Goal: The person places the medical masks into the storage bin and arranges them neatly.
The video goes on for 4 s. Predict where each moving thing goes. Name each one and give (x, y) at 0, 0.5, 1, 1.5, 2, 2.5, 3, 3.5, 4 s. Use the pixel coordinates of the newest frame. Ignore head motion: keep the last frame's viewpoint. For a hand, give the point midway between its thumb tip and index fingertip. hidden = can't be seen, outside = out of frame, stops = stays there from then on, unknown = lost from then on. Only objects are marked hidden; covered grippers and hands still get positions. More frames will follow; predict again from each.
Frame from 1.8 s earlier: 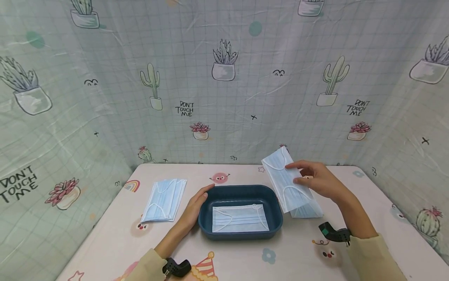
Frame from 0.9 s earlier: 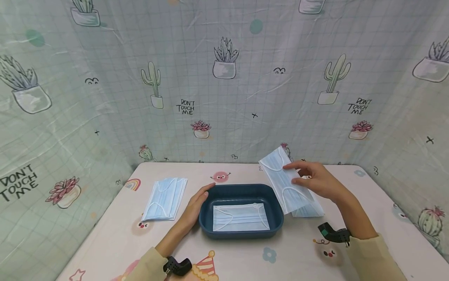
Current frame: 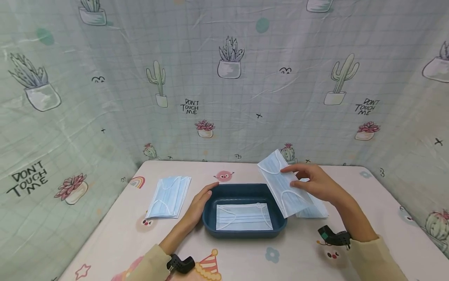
light blue medical mask: (284, 183) (274, 184) (256, 188) (245, 198) (243, 207) (243, 214) stops
right hand: (286, 179) (275, 180) (257, 182) (243, 189) (239, 198) (238, 208) (240, 211) (242, 207) (240, 206)

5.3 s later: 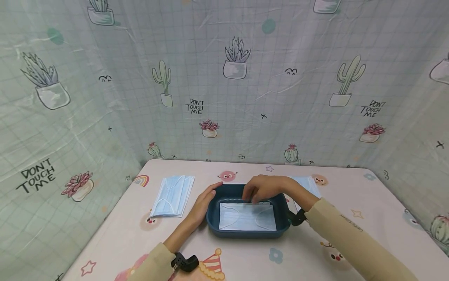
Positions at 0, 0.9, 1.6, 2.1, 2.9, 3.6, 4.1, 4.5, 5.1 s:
right hand: (247, 202) (276, 183) (308, 173) (314, 178) (311, 189) (309, 191) (309, 190) stops

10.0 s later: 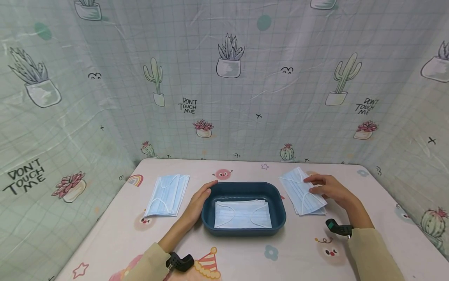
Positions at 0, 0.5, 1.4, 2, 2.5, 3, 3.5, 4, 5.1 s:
light blue medical mask: (303, 191) (303, 191) (302, 191) (301, 191) (301, 189) (298, 185) (296, 184) (295, 185) (293, 185)
right hand: (305, 186) (305, 184) (304, 184) (303, 185) (303, 181) (301, 177) (299, 175) (297, 175) (293, 176)

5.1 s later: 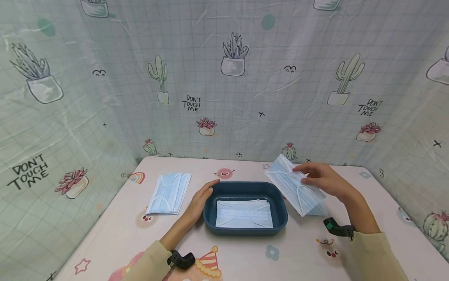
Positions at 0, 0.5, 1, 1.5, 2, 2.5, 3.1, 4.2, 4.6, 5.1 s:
light blue medical mask: (295, 185) (294, 186) (293, 187) (292, 187) (291, 188) (291, 187) (292, 185) (288, 181) (282, 180) (265, 176)
right hand: (296, 176) (296, 177) (294, 178) (292, 179) (291, 180) (291, 180) (292, 177) (292, 175) (286, 172) (269, 168)

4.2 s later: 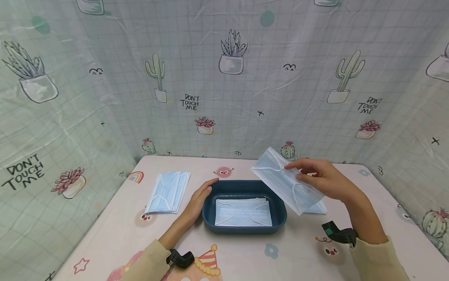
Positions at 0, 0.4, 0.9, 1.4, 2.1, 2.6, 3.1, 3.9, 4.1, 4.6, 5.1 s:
light blue medical mask: (287, 180) (281, 179) (264, 175) (251, 182) (244, 204) (245, 210) stops
right hand: (290, 173) (285, 171) (268, 167) (253, 172) (240, 193) (239, 199) (239, 199) (241, 201) (242, 202) (240, 200) (243, 206)

